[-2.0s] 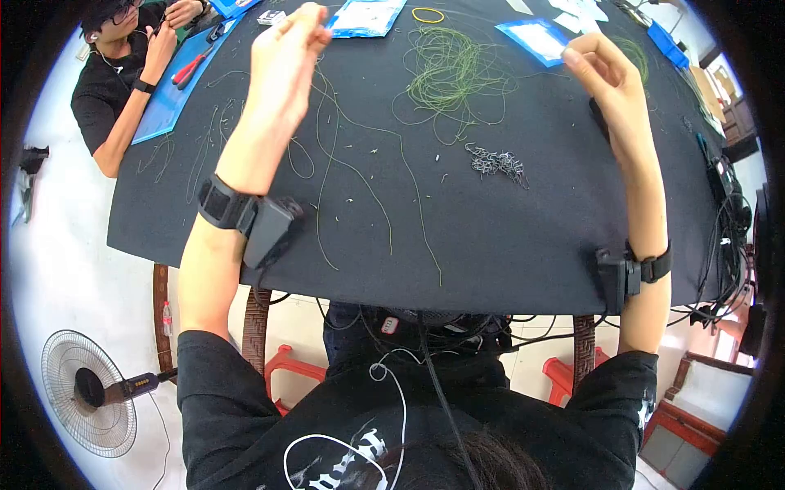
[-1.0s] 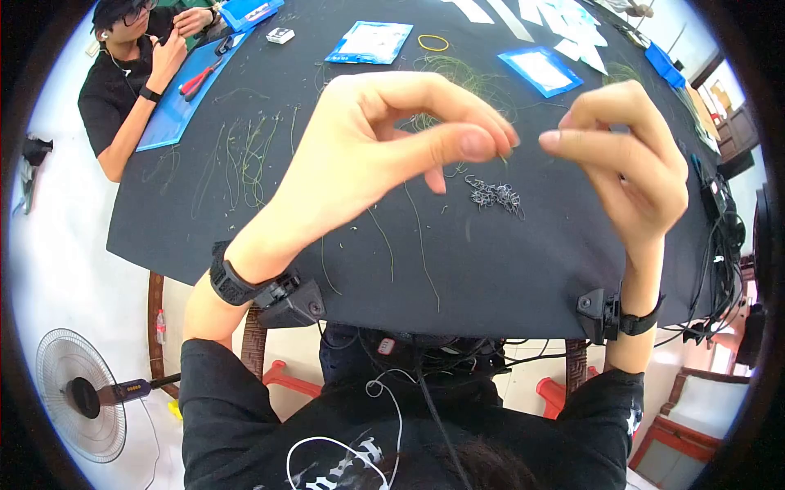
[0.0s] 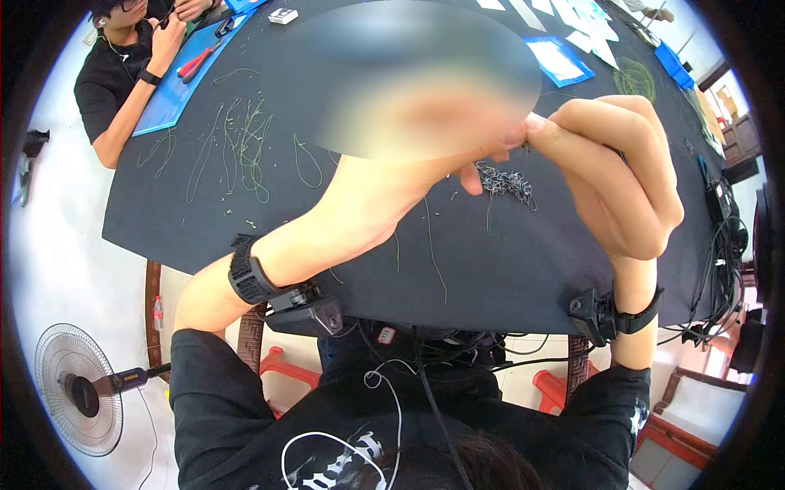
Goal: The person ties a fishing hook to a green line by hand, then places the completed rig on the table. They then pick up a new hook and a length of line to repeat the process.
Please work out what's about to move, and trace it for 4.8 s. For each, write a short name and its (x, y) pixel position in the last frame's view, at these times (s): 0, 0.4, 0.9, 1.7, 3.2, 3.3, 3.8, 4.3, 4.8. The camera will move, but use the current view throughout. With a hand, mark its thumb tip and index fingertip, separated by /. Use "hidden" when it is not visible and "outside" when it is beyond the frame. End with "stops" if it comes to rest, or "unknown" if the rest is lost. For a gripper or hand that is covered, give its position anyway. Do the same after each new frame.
green line rig with tied hook: (525, 149) (520, 166) (490, 198) (230, 140) stops
left hand: (510, 124)/(520, 128) (522, 130)/(525, 129) (492, 103)/(485, 102) (169, 271)/(164, 257) (395, 143)/(421, 122) (406, 149)/(428, 130) (432, 148)/(434, 135) (427, 146)/(428, 129) (433, 145)/(427, 134)
right hand: (554, 155)/(548, 120) (540, 137)/(557, 119) (489, 179)/(478, 179) (461, 204)/(442, 217) (553, 89)/(533, 90) (553, 88)/(531, 91) (506, 134)/(486, 140) (495, 132)/(476, 130) (499, 129)/(480, 133)

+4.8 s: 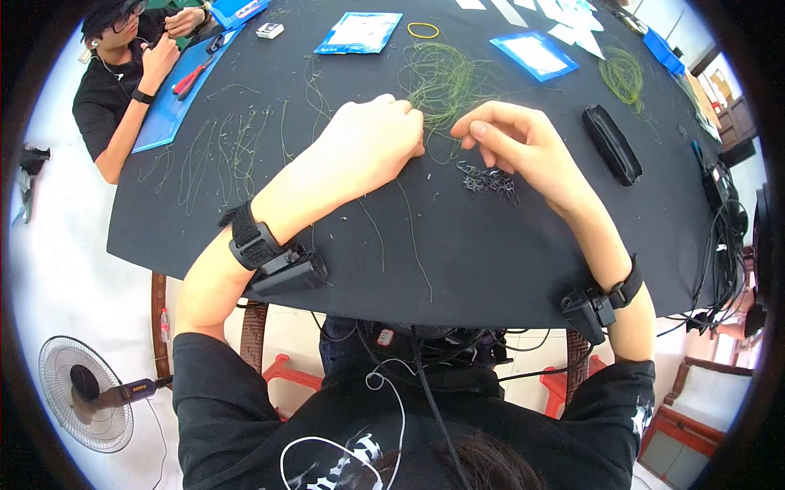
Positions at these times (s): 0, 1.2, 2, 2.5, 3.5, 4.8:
length of green fishing line: hidden hidden hidden (459, 130) (441, 291) (455, 244)
left hand: (414, 149)/(406, 139) (401, 145)/(399, 138) (397, 150)/(397, 140) (433, 145)/(430, 132) (411, 120)/(459, 113) (459, 153)/(463, 171)

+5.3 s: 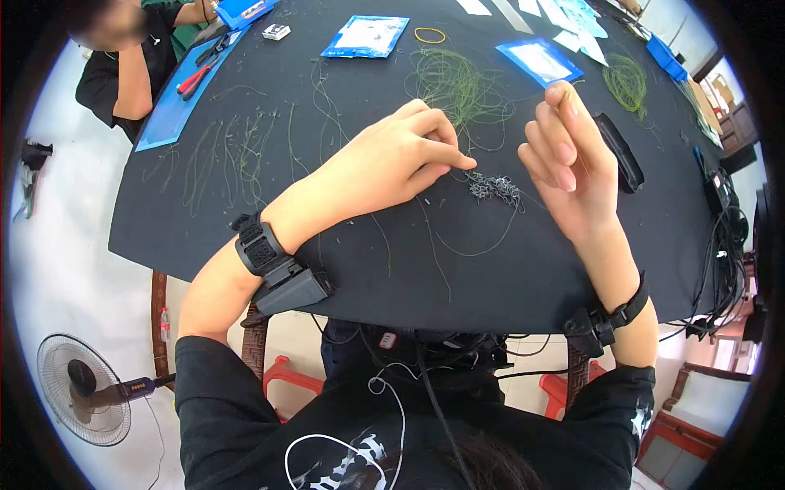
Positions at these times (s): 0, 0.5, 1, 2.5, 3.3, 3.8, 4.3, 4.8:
left hand: (439, 165)/(469, 161) (437, 160)/(441, 148) (446, 198)/(452, 186) (468, 134)/(480, 133) (468, 136)/(467, 134) (465, 126)/(485, 140) (443, 183)/(451, 177) (443, 195)/(446, 187)
right hand: (571, 102)/(536, 99) (534, 108)/(502, 116) (523, 114)/(494, 123) (477, 149)/(461, 166) (483, 146)/(484, 126) (493, 144)/(494, 130) (497, 173)/(484, 175) (494, 166)/(495, 175)

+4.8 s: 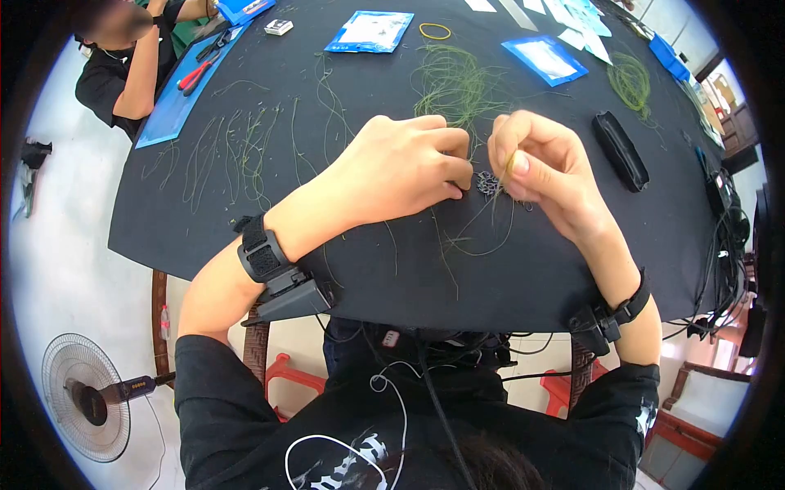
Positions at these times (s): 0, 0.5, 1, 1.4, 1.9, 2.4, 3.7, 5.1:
length of green fishing line: (488, 250) (480, 251) (483, 251) (484, 250) (484, 250) (485, 250) (484, 251) (517, 180)
small metal fishing hook: hidden (468, 181) (472, 162) (476, 149) (481, 152) (488, 135) (484, 135) (490, 129)
left hand: (453, 192)/(455, 184) (446, 188)/(451, 182) (455, 164)/(457, 156) (464, 146)/(457, 148) (472, 142)/(470, 154) (481, 130)/(494, 146) (474, 133)/(465, 137) (460, 126)/(462, 117)
right hand: (509, 163)/(508, 173) (496, 151)/(489, 146) (485, 160)/(484, 148) (493, 151)/(493, 139) (492, 158)/(492, 144) (496, 148)/(499, 136) (506, 146)/(516, 142) (569, 111)/(549, 74)

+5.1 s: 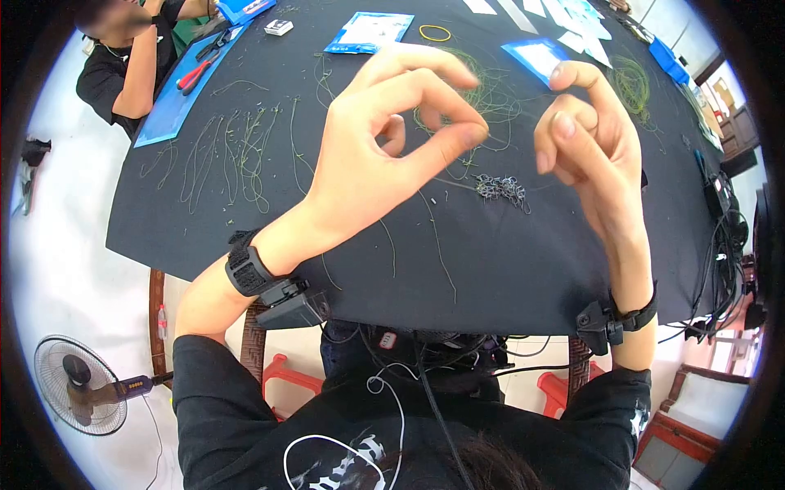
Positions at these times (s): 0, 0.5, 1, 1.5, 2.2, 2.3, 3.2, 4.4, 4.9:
length of green fishing line: (515, 184) (524, 173) (523, 177) (519, 176) (493, 170) (495, 170) (484, 156) (486, 159) (510, 166)
small metal fishing hook: (488, 132) (497, 158) (501, 173) (501, 174) (493, 149) (495, 152) (483, 130) (487, 139) (507, 191)
left hand: (458, 129)/(460, 120) (453, 163)/(457, 153) (460, 178)/(462, 166) (463, 178)/(465, 166) (459, 151)/(469, 144) (460, 154)/(473, 147) (447, 136)/(458, 130) (450, 142)/(465, 136) (466, 192)/(486, 180)
right hand: (568, 115)/(549, 78) (571, 143)/(572, 103) (569, 165)/(572, 115) (555, 163)/(558, 125) (502, 191)/(507, 183) (507, 185)/(510, 177) (486, 196)/(489, 188) (488, 194)/(488, 187) (517, 151)/(519, 145)

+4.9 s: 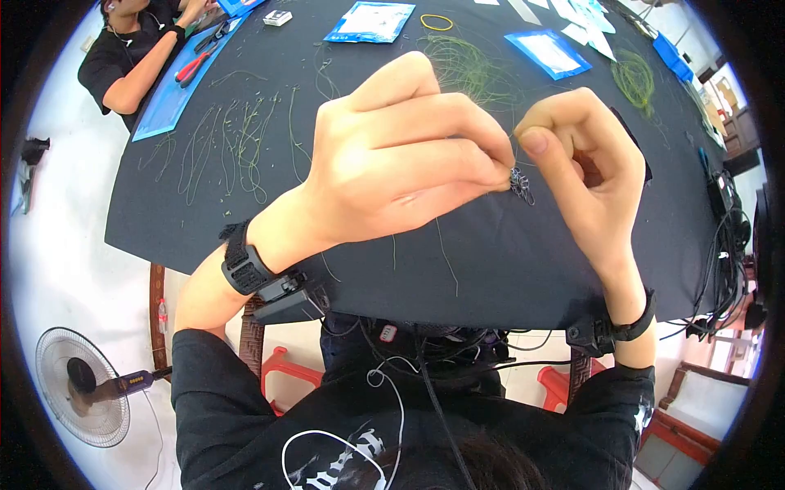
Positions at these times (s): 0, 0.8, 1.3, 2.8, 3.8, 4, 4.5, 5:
length of green fishing line: (515, 153) (495, 147) (522, 151) (514, 158) (492, 152) (497, 161) (517, 157) (480, 174)
small metal fishing hook: (512, 179) (496, 135) (517, 181) (508, 170) (490, 129) (494, 146) (508, 185) (494, 144)
left hand: (469, 179)/(490, 167) (455, 131)/(473, 126) (470, 182)/(491, 170) (455, 171)/(482, 161) (450, 123)/(457, 114) (431, 136)/(454, 130) (455, 170)/(476, 169) (462, 143)/(458, 134)
right hand: (522, 138)/(525, 131) (494, 184)/(495, 179) (532, 132)/(528, 128) (542, 152)/(539, 143) (511, 184)/(497, 177) (519, 181)/(500, 179) (520, 143)/(512, 141) (469, 219)/(473, 214)

